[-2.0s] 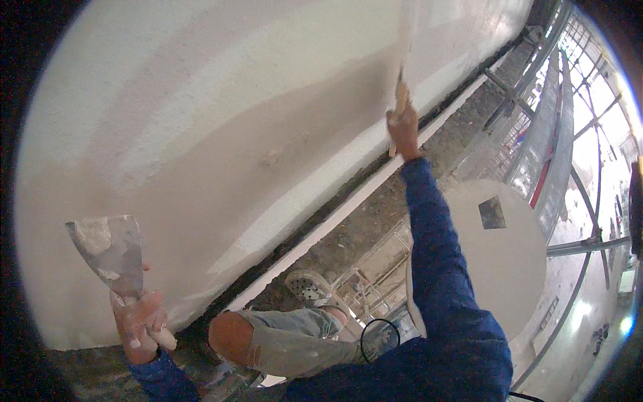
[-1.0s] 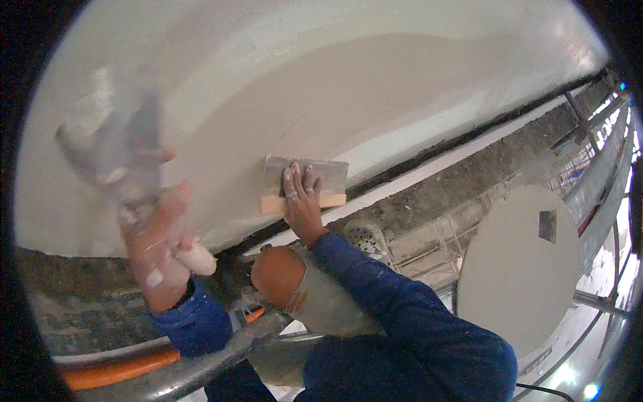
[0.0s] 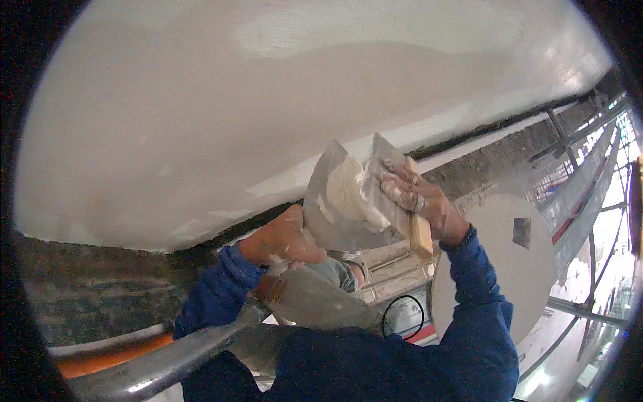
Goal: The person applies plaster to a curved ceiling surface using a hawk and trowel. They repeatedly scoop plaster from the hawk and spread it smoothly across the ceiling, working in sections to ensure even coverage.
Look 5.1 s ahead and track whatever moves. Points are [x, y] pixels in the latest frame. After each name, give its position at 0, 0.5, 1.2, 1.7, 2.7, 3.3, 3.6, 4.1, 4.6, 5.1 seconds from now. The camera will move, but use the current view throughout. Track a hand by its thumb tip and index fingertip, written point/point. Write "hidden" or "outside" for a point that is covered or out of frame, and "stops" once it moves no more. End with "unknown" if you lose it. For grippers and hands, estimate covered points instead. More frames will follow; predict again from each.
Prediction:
metal putty knife with pale handle: [340, 209] [262, 193] [146, 190] [164, 193] [174, 183] [123, 199] [124, 184] [229, 181] [303, 190] [322, 180]
wide rectangular trowel with wooden grip: [397, 193] [482, 105] [317, 158] [454, 122] [493, 93] [344, 109] [273, 181] [397, 183] [336, 246] [361, 219]
left hand: [324, 259]/[324, 231] [291, 232]/[288, 173] [189, 236]/[173, 204] [194, 230]/[179, 203] [192, 219]/[181, 200] [168, 236]/[155, 223] [168, 229]/[153, 218] [243, 186]/[232, 180] [303, 187]/[289, 178] [301, 201]/[295, 183]
right hand: [403, 219]/[385, 189] [473, 106]/[487, 92] [302, 172]/[313, 142] [443, 126]/[458, 110] [489, 91]/[494, 87] [324, 126]/[347, 93] [263, 196]/[256, 171] [428, 179]/[420, 169] [390, 236]/[371, 235] [398, 225]/[383, 217]

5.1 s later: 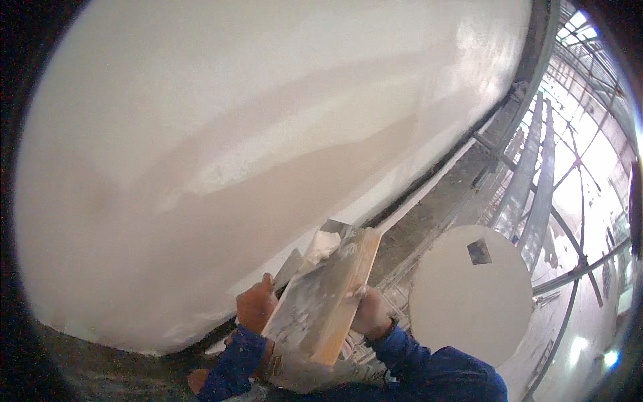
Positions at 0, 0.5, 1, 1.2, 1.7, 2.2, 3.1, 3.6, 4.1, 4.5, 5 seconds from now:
metal putty knife with pale handle: [286, 271] [273, 265] [98, 288] [104, 279] [124, 303] [211, 299] [153, 215] [181, 243] [180, 240] [149, 243] [99, 248]
wide rectangular trowel with wooden grip: [323, 293] [442, 106] [400, 96] [341, 107] [162, 232] [276, 311] [413, 93] [409, 97] [385, 91] [347, 111] [413, 93]
left hand: [273, 291]/[265, 278] [254, 286]/[245, 264] [136, 272]/[126, 273] [139, 275]/[117, 270] [158, 318]/[152, 316] [216, 351]/[203, 313] [190, 264]/[184, 250] [207, 281]/[198, 272] [190, 268]/[207, 270] [167, 275]/[175, 271] [142, 280]/[143, 265]
right hand: [354, 290]/[341, 288] [436, 110]/[439, 102] [388, 109]/[398, 91] [328, 131]/[352, 98] [172, 265]/[170, 221] [257, 316]/[241, 307] [405, 99]/[418, 81] [396, 112]/[416, 93] [366, 110]/[388, 89] [345, 134]/[371, 99] [400, 98]/[405, 87]

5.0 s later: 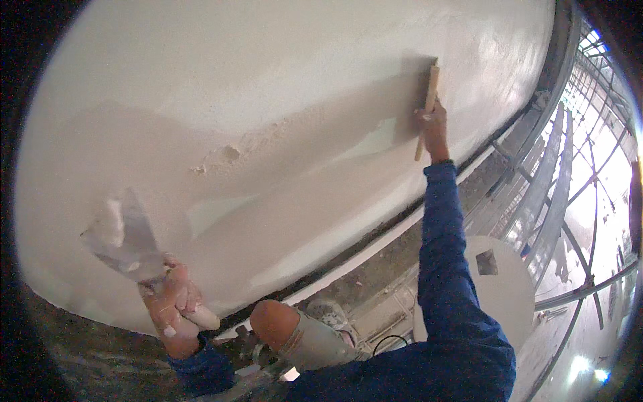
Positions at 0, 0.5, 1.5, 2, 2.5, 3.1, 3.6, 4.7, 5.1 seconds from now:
metal putty knife with pale handle: [131, 246] [101, 310] [184, 302] [114, 266] [111, 278] [117, 332] [140, 294] [139, 303] [133, 310]
wide rectangular trowel with wooden grip: [429, 106] [237, 192] [267, 270] [442, 99] [335, 131] [177, 244] [423, 155] [207, 200] [231, 249]
left hand: [170, 275]/[171, 261] [136, 317]/[139, 302] [195, 319]/[187, 296] [142, 297]/[140, 262] [140, 298]/[136, 269] [143, 362]/[146, 339] [166, 331]/[172, 298] [175, 337]/[180, 318] [176, 318]/[175, 321]
right hand: [417, 111]/[422, 100] [238, 223]/[249, 185] [284, 292]/[266, 257] [435, 91]/[441, 84] [312, 150]/[337, 130] [197, 269]/[186, 233] [415, 173]/[428, 158] [207, 223]/[215, 191] [243, 268]/[242, 242]

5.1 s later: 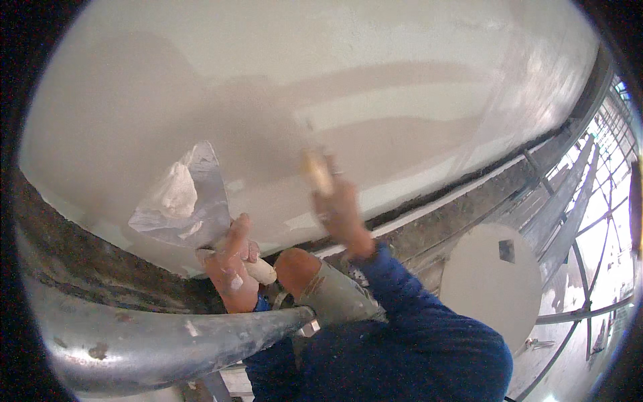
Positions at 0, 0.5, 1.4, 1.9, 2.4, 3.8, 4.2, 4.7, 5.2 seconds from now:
metal putty knife with pale handle: [191, 206] [216, 208] [210, 203] [183, 215] [167, 240] [292, 186] [357, 199] [360, 234] [345, 212]
wide rectangular trowel with wooden grip: [316, 166] [461, 175] [455, 121] [264, 171] [423, 128] [411, 140] [418, 198] [418, 223] [416, 252]
left hand: [245, 221]/[241, 226] [252, 241]/[251, 236] [232, 244]/[239, 233] [235, 237]/[237, 220] [226, 250]/[230, 238] [294, 237]/[298, 220] [351, 259]/[337, 220] [338, 282]/[322, 246] [321, 225]/[312, 208]
right hand: [322, 188]/[332, 161] [464, 174]/[463, 171] [446, 128]/[455, 117] [257, 188]/[270, 159] [408, 151]/[421, 132] [388, 195]/[392, 166] [376, 238]/[372, 223] [389, 252]/[380, 230] [439, 242]/[428, 238]

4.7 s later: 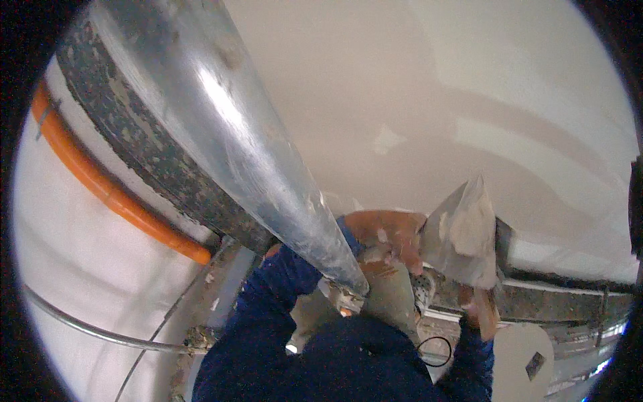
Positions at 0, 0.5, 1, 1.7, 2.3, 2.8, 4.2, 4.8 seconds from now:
metal putty knife with pale handle: [457, 239] [448, 223] [448, 231] [456, 237] [468, 265] [472, 251] [471, 262] [456, 232]
wide rectangular trowel with wooden grip: [496, 269] [476, 299] [439, 275] [529, 301] [497, 310] [508, 295] [495, 285] [432, 282]
left hand: [418, 266]/[421, 233] [423, 222]/[425, 204] [428, 225]/[434, 218] [431, 248]/[434, 230] [436, 268]/[446, 250] [438, 262]/[448, 238] [440, 271]/[454, 251] [447, 226]/[446, 213]
right hand: [461, 279]/[465, 257] [498, 302]/[492, 294] [475, 287]/[464, 271] [530, 326]/[536, 311] [472, 302]/[478, 286] [493, 304]/[502, 288] [471, 306]/[477, 293] [470, 292]/[459, 281]

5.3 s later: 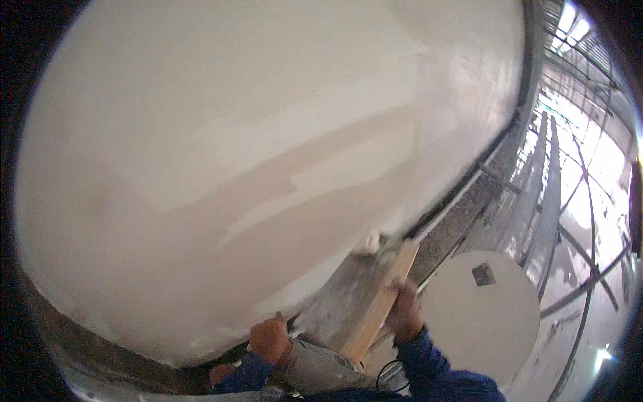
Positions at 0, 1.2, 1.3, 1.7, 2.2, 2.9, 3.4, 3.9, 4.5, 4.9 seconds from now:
metal putty knife with pale handle: [297, 322] [169, 274] [153, 279] [146, 284] [251, 292] [208, 236] [170, 251] [140, 281] [255, 290] [278, 267]
wide rectangular trowel with wooden grip: [360, 296] [355, 136] [319, 137] [210, 214] [305, 295] [434, 106] [361, 130] [216, 226] [320, 281] [304, 321]
left hand: [285, 322]/[278, 316] [201, 284]/[167, 273] [190, 289]/[159, 279] [183, 296]/[177, 298] [256, 344]/[243, 305] [229, 270]/[224, 262] [209, 289]/[210, 270] [179, 304]/[175, 293] [256, 329]/[244, 311] [247, 287]/[233, 266]
right hand: [400, 280]/[386, 272] [343, 142]/[359, 119] [305, 153]/[325, 126] [202, 238]/[211, 199] [315, 317]/[291, 284] [429, 102]/[438, 88] [355, 152]/[365, 128] [214, 248]/[217, 208] [305, 306]/[297, 296] [340, 291]/[324, 291]

